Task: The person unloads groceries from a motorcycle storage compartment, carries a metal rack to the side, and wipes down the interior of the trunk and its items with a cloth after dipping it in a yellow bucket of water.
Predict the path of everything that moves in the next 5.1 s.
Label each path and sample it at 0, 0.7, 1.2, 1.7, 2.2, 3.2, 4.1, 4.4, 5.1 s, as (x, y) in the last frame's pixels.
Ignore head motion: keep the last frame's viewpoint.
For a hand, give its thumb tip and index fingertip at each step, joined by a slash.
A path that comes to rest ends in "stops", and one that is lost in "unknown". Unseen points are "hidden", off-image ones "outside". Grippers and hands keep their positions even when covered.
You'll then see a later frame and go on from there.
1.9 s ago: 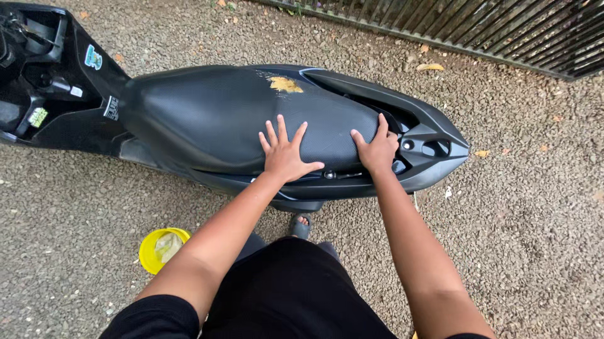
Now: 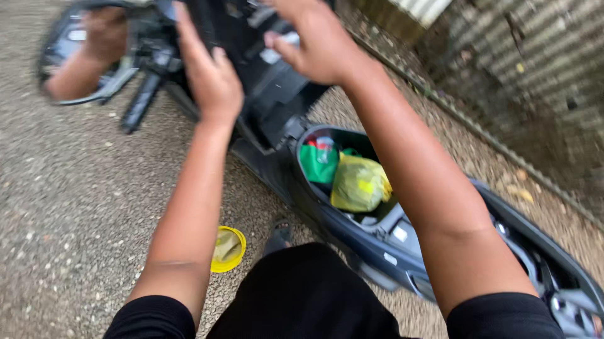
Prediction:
black hinged scooter seat: (257, 47) (294, 64) stops
knotted yellow plastic grocery bag: (359, 184) (370, 165) (368, 170) (387, 161) (398, 202) (471, 241) (526, 230) (519, 234) (498, 248)
left hand: (218, 47)/(178, 12) (351, 168)/(340, 157) (360, 170)/(338, 165) (346, 172)/(350, 160) (353, 220)/(355, 193) (419, 225)/(420, 222) (483, 242)/(494, 215) (475, 240)/(486, 218) (338, 168)/(333, 149)
right hand: (273, 39)/(278, 6) (379, 174)/(396, 170) (369, 176)/(384, 172) (404, 184)/(419, 158) (404, 227)/(399, 198) (485, 251)/(480, 239) (496, 241)/(519, 226) (495, 242)/(516, 227) (356, 182)/(365, 166)

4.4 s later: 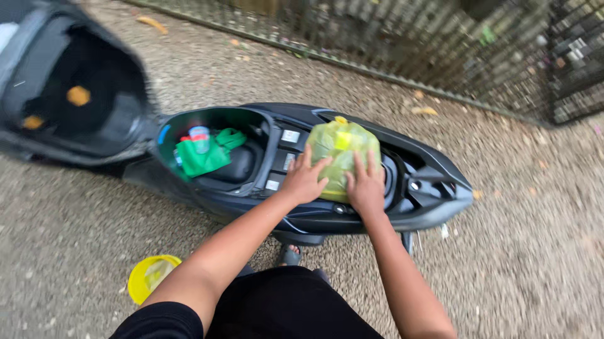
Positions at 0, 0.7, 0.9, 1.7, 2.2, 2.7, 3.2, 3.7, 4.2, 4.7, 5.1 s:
knotted yellow plastic grocery bag: (342, 158) (330, 182) stops
clear plastic jar with blue lid: (199, 139) (199, 139) (199, 139) (202, 139) (250, 187) (392, 198) (393, 185) (378, 210) stops
green tote bag bundled with red and black plastic bags: (204, 155) (204, 155) (204, 155) (204, 155) (204, 155) (204, 155) (204, 155) (204, 155) (204, 155) (219, 171) (222, 171)
left hand: (328, 181)/(330, 155) (191, 167)/(180, 151) (203, 159)/(195, 148) (204, 147)/(197, 134) (228, 206)/(247, 156) (392, 213)/(405, 183) (396, 186)/(392, 174) (342, 204)/(350, 178) (197, 194)/(186, 180) (213, 184)/(213, 164) (220, 187)/(224, 168)
right hand: (346, 175)/(357, 152) (207, 174)/(213, 154) (210, 164)/(218, 153) (206, 147)/(221, 146) (241, 202)/(259, 178) (380, 204)/(402, 189) (383, 188)/(397, 171) (368, 205)/(406, 193) (230, 197)/(238, 180) (228, 173)/(245, 168) (228, 175)/(255, 164)

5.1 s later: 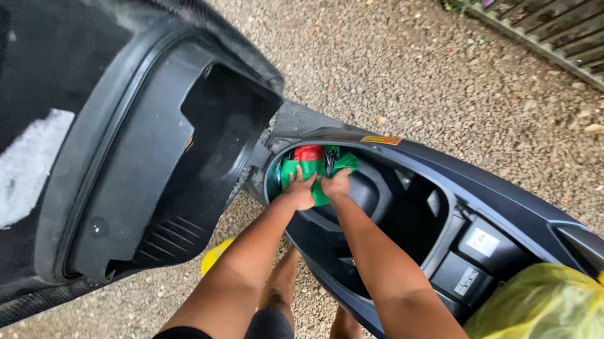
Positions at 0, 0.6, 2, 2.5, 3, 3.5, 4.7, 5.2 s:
green tote bag bundled with red and black plastic bags: (311, 174) (391, 271) outside outside outside outside outside (327, 225)
left hand: (311, 198)/(315, 171) (366, 282)/(368, 198) outside outside outside outside outside (307, 200)/(301, 182)
right hand: (317, 177)/(351, 166) (406, 276)/(409, 231) outside outside outside outside outside (321, 244)/(348, 217)

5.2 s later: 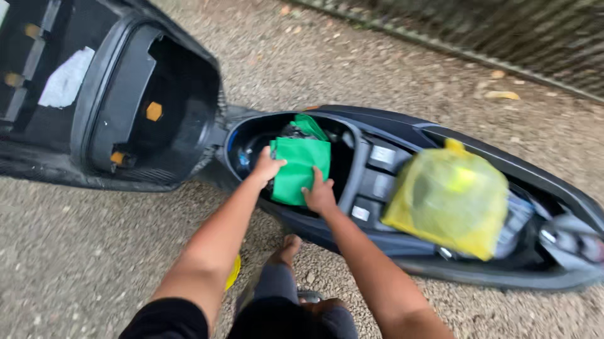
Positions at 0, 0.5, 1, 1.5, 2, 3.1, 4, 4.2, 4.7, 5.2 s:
green tote bag bundled with red and black plastic bags: (300, 168) (307, 154) (334, 204) hidden hidden hidden hidden hidden hidden hidden
left hand: (285, 161)/(278, 150) (296, 148)/(268, 136) (481, 227)/(487, 205) outside/(597, 328) outside outside outside outside outside outside
right hand: (303, 191)/(318, 166) (307, 176)/(321, 160) (523, 301)/(535, 285) outside outside outside outside outside outside outside

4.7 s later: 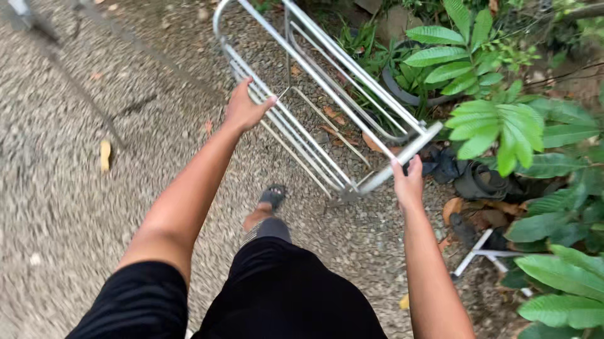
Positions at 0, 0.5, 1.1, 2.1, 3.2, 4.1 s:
silver tubular metal rack: (326, 99) (356, 118) (399, 178) outside outside outside
left hand: (274, 102)/(249, 79) (277, 86)/(243, 62) (282, 116)/(254, 102) (455, 236)/(454, 209) outside outside
right hand: (392, 164)/(414, 157) (471, 217)/(469, 224) (543, 309)/(521, 318) outside outside outside

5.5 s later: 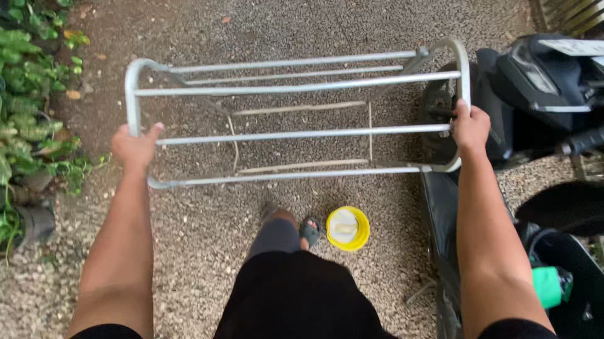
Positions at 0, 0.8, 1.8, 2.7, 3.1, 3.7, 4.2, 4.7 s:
silver tubular metal rack: (302, 118) (308, 87) (305, 92) stops
left hand: (160, 128)/(139, 135) (192, 72)/(173, 54) (405, 226)/(422, 203) outside outside outside outside outside
right hand: (461, 101)/(454, 116) (440, 103)/(453, 112) (434, 294)/(449, 296) outside outside outside outside outside

